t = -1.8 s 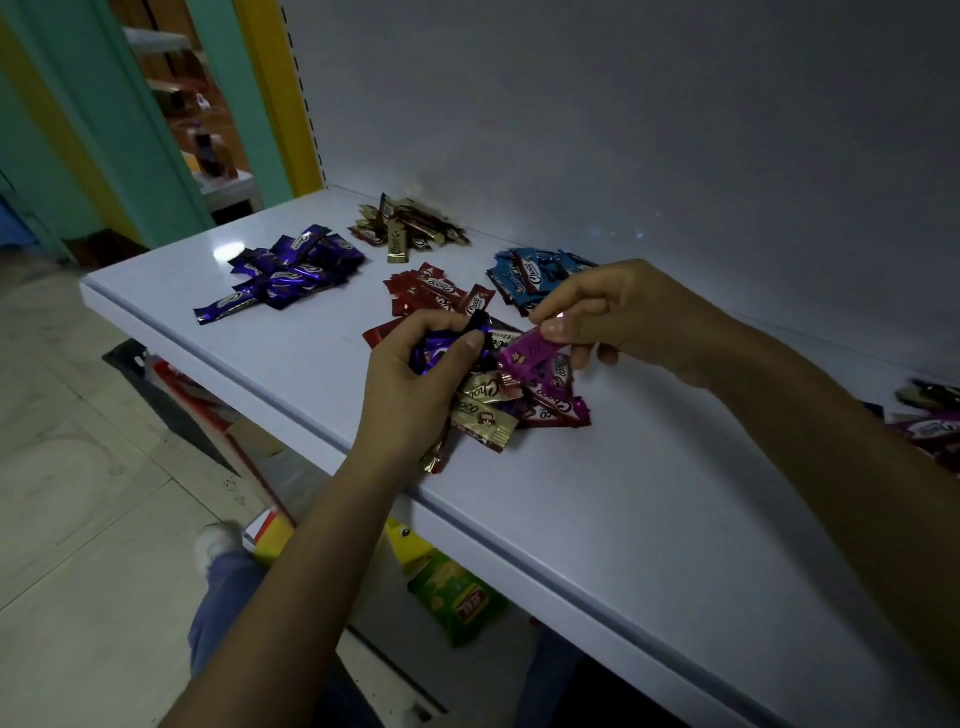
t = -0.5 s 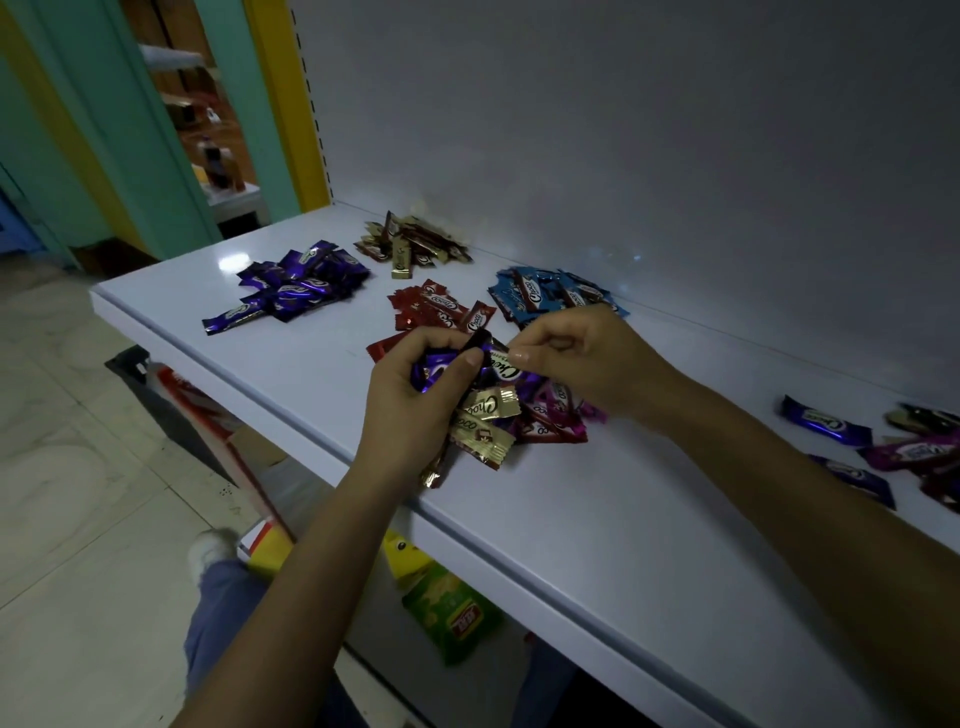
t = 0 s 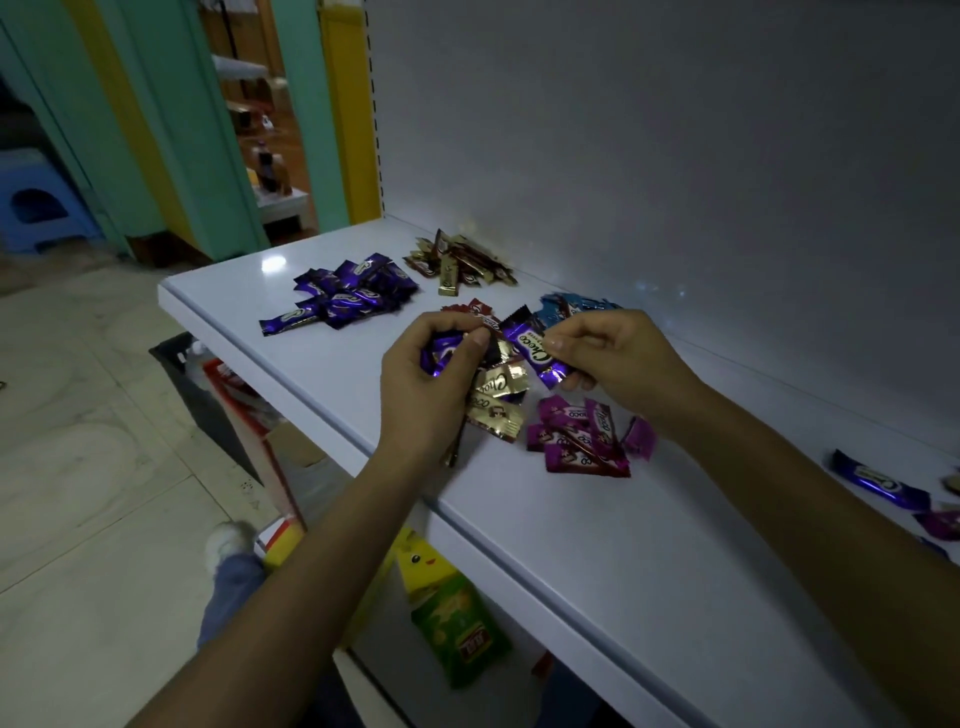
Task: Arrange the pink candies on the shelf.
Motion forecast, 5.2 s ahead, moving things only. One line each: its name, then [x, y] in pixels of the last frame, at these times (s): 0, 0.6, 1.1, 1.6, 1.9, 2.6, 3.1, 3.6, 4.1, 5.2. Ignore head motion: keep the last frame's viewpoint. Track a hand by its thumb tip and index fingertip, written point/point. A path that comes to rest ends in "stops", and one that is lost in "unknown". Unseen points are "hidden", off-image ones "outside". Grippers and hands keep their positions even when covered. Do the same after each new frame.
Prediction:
bunch of purple and gold candies: [480, 383] [366, 327] [366, 322] [370, 328] [370, 334] [359, 323] [364, 328] [366, 326] [368, 327] [340, 299]
purple wrapped candy: [535, 348] [383, 236] [350, 272] hidden hidden hidden hidden hidden hidden hidden
purple wrapped candy: hidden hidden [334, 300] [360, 298] [353, 301] [344, 272] hidden hidden hidden hidden
gold wrapped candy: hidden hidden hidden hidden hidden [371, 295] [374, 292] [460, 246] hidden hidden
pair of gold wrapped candies: [497, 401] [382, 336] [383, 332] [379, 340] [385, 353] [377, 337] [380, 340] [384, 338] [384, 340] [367, 269]
left hand: [478, 330]/[484, 322] [357, 284]/[354, 275] [355, 282]/[349, 270] [332, 266]/[364, 277] [383, 301]/[358, 269] [349, 284]/[349, 283] [358, 283]/[358, 285] [356, 287]/[358, 287] [349, 285]/[356, 292] [350, 286]/[350, 282]
right hand: [545, 340]/[537, 341] [390, 234]/[391, 239] [351, 257]/[351, 263] [360, 306]/[354, 277] [368, 298]/[365, 281] [359, 263]/[348, 264] [392, 288]/[383, 283] [471, 238]/[462, 243] [401, 253]/[398, 266] [370, 264]/[367, 267]

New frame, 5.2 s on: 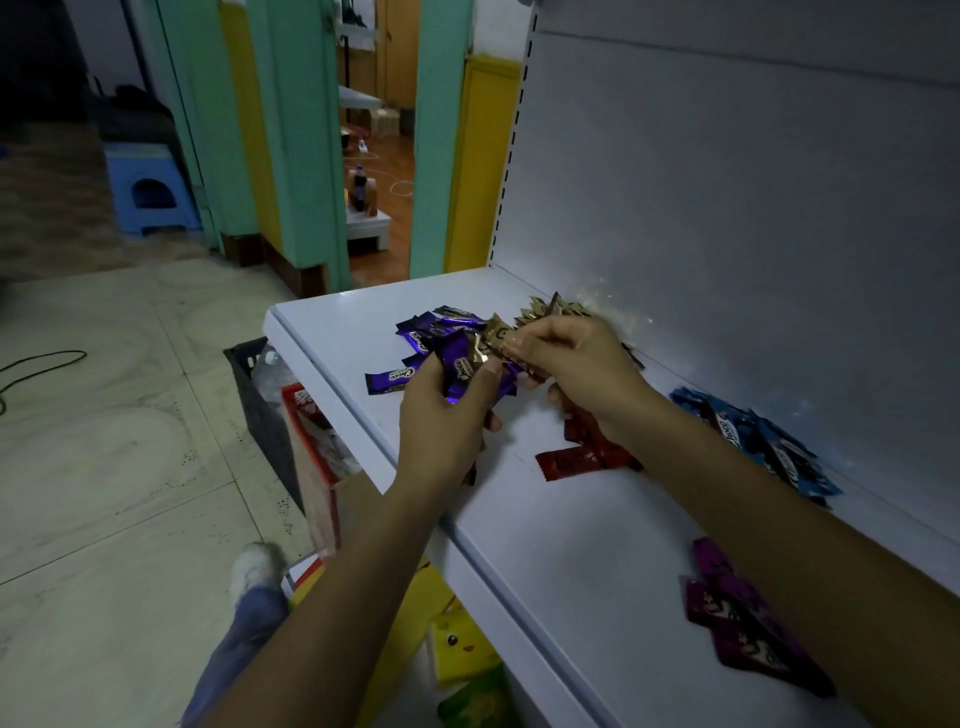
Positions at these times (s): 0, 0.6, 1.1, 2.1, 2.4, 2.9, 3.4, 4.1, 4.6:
bunch of purple and gold candies: [471, 371] [473, 373] [473, 370] [476, 381] [472, 380] [479, 382] [502, 407] [447, 394] [463, 379]
pair of gold wrapped candies: [507, 341] [588, 310] [587, 323] hidden hidden hidden hidden hidden hidden
purple wrapped candy: hidden hidden hidden [511, 376] [523, 313] [482, 322] hidden hidden hidden
purple wrapped candy: hidden hidden hidden hidden hidden hidden [559, 368] [528, 336] [481, 321]
left hand: [488, 359]/[484, 352] [493, 358]/[486, 349] [495, 354]/[486, 340] [529, 377]/[500, 347] [458, 358]/[472, 365] [465, 353]/[477, 339] [521, 398]/[524, 367] [464, 351]/[436, 335] [431, 348]/[456, 356]
right hand: [511, 336]/[507, 339] [599, 314]/[598, 309] [594, 311]/[591, 306] [529, 368]/[516, 372] [545, 313]/[538, 306] [490, 309]/[477, 336] [565, 363]/[567, 378] [534, 337]/[535, 326] [491, 283]/[488, 322]

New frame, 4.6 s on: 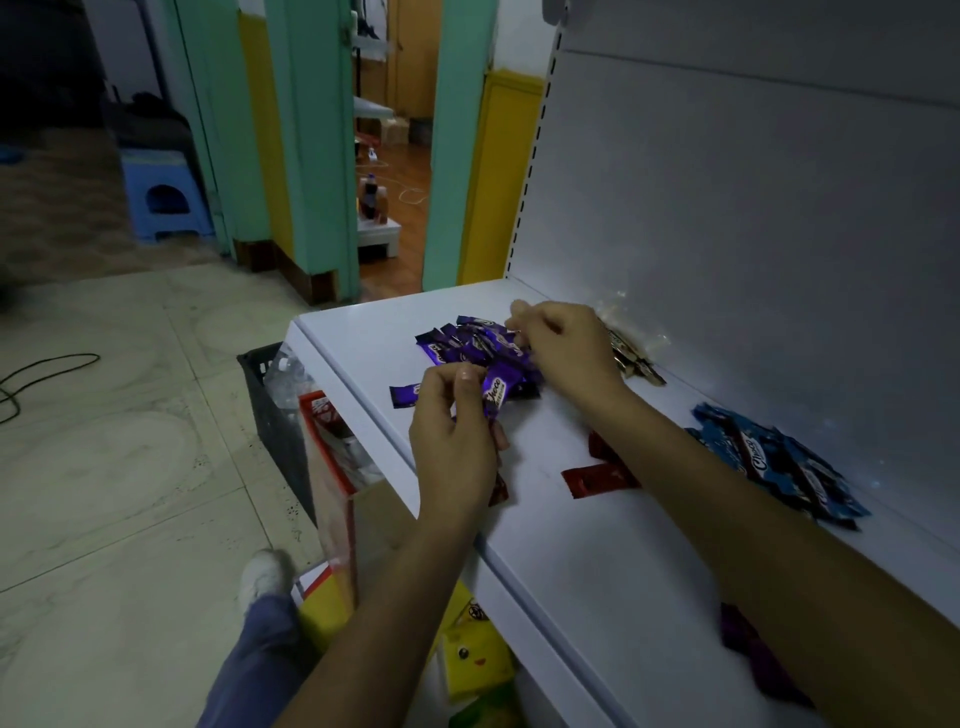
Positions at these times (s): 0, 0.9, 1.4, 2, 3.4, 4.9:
bunch of purple and gold candies: [492, 396] [497, 405] [489, 390] [494, 395] [468, 393] hidden
gold wrapped candy: hidden hidden [548, 363] [584, 332] hidden hidden
purple wrapped candy: [499, 387] [503, 402] [481, 382] [489, 386] [480, 368] hidden
left hand: [461, 365]/[485, 373] [473, 358]/[481, 351] [493, 374]/[479, 350] [512, 385]/[491, 355] [488, 373]/[474, 359] outside
right hand: [518, 299]/[513, 338] [497, 412]/[494, 410] [556, 373]/[542, 359] [589, 336]/[586, 343] [486, 363]/[487, 380] outside

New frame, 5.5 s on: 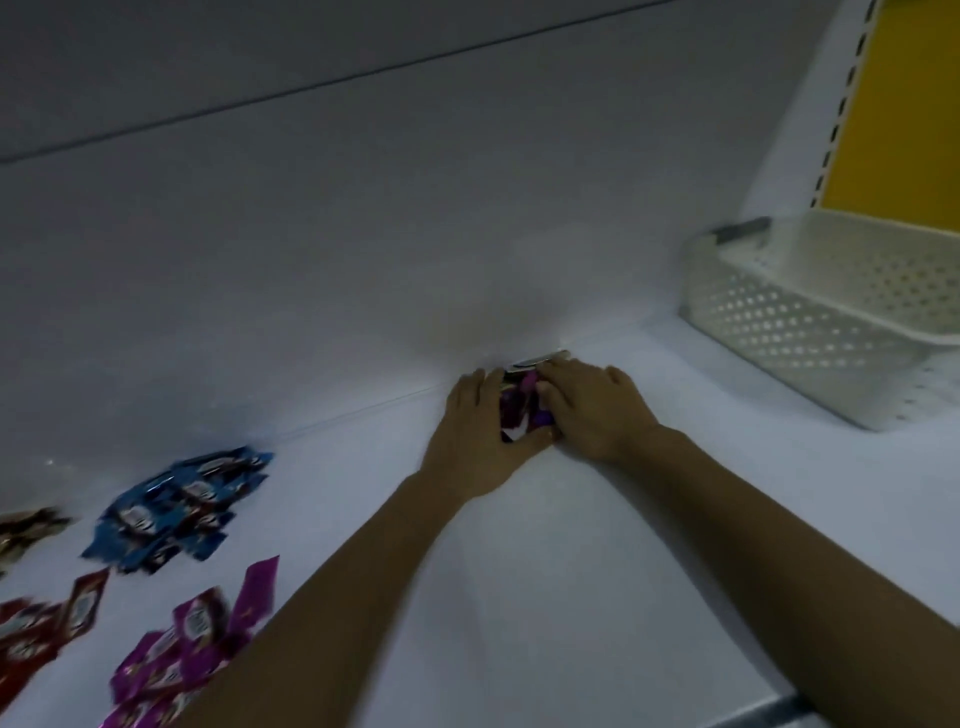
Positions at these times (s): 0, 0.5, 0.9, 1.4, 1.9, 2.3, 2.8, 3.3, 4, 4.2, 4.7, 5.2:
bunch of mixed-color candies: [525, 399] [548, 390] [538, 377] [460, 381] [101, 523] outside outside outside outside outside outside outside
red wrapped candy: hidden hidden hidden [484, 380] [189, 451] outside outside outside hidden hidden hidden hidden
gold and brown wrapped candy: hidden hidden hidden [475, 406] [218, 499] outside outside outside outside hidden hidden hidden
pink wrapped candy: hidden hidden hidden [419, 351] [82, 470] outside outside outside outside outside outside outside
left hand: [557, 429]/[503, 366] [576, 419]/[544, 376] [548, 379]/[528, 371] [461, 357]/[464, 360] [187, 461]/[185, 447] outside outside outside outside outside outside outside
right hand: [542, 385]/[533, 373] [576, 362]/[563, 357] [569, 363]/[559, 364] [500, 369]/[502, 370] [193, 452]/[221, 446] outside outside outside outside outside outside outside

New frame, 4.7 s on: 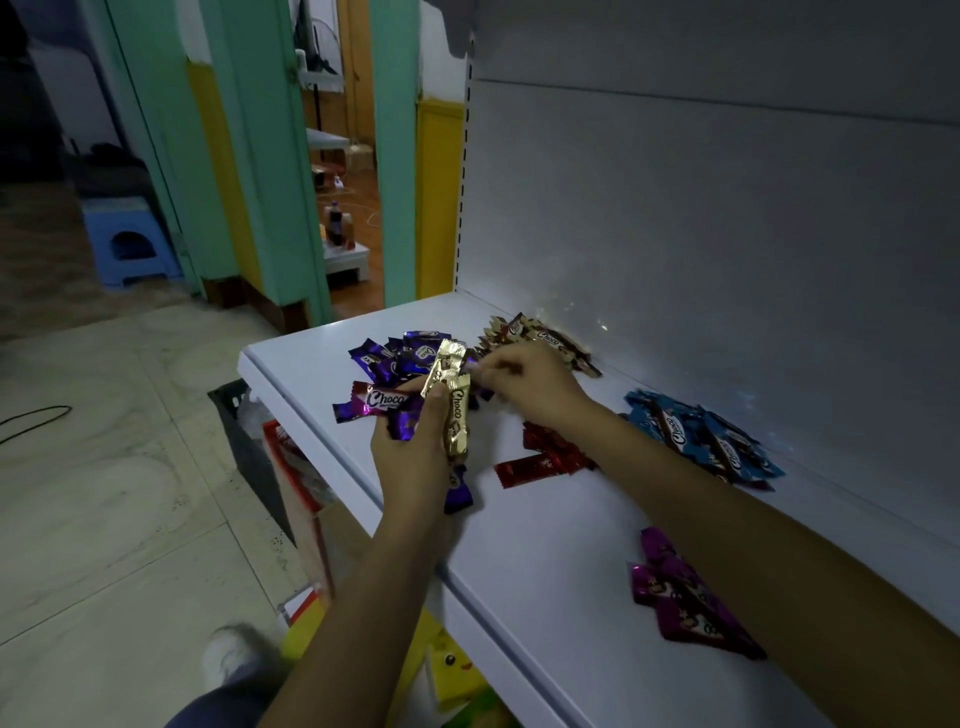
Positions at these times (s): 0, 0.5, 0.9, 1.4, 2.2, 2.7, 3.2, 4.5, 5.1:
bunch of mixed-color candies: [426, 405] [435, 405] [469, 421] [469, 421] [454, 417] [467, 417] [472, 420] [495, 445] [434, 442]
gold wrapped candy: [442, 365] [459, 364] [530, 358] [539, 338] hidden hidden hidden hidden hidden
gold wrapped candy: [458, 414] [469, 415] [504, 442] [504, 441] [497, 436] [554, 343] hidden hidden hidden
pink wrapped candy: [382, 399] [395, 397] [446, 394] [446, 393] [437, 391] [455, 390] [471, 387] [685, 564] hidden
left hand: [434, 381]/[427, 377] [446, 383]/[434, 374] [497, 403]/[493, 384] [494, 403]/[490, 384] [480, 385]/[483, 383] [489, 393]/[489, 395] [499, 396]/[499, 390] [531, 424]/[533, 433] [415, 384]/[437, 392]
right hand: [468, 369]/[469, 375] [476, 368]/[475, 381] [543, 356]/[535, 363] [561, 334]/[544, 322] [499, 431]/[497, 404] [568, 344]/[561, 348] [512, 354]/[494, 368] [687, 540]/[698, 548] [433, 491]/[444, 438]

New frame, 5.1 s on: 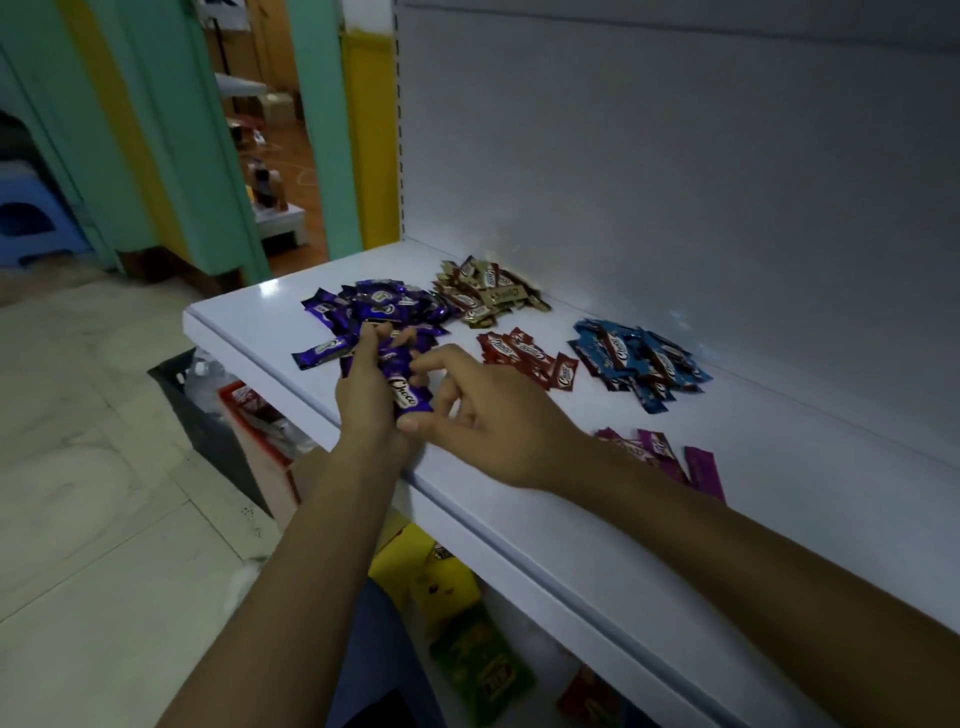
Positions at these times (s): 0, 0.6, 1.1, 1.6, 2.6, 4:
purple wrapped candy: [405, 392] [398, 352] [394, 294] hidden hidden hidden
purple wrapped candy: hidden hidden [385, 352] [375, 350] [383, 287] [397, 283]
pink wrapped candy: hidden [400, 383] [400, 383] [398, 382] [389, 379] [396, 349]
left hand: [374, 322]/[397, 327] [369, 338]/[413, 324] [371, 337]/[399, 324] [369, 327]/[389, 302] [324, 338]/[384, 323] [375, 337]/[375, 308]
right hand: [404, 412]/[409, 366] [418, 355]/[401, 340] [407, 299]/[406, 302] [378, 351]/[359, 331] [392, 265]/[393, 284] [406, 288]/[406, 278]

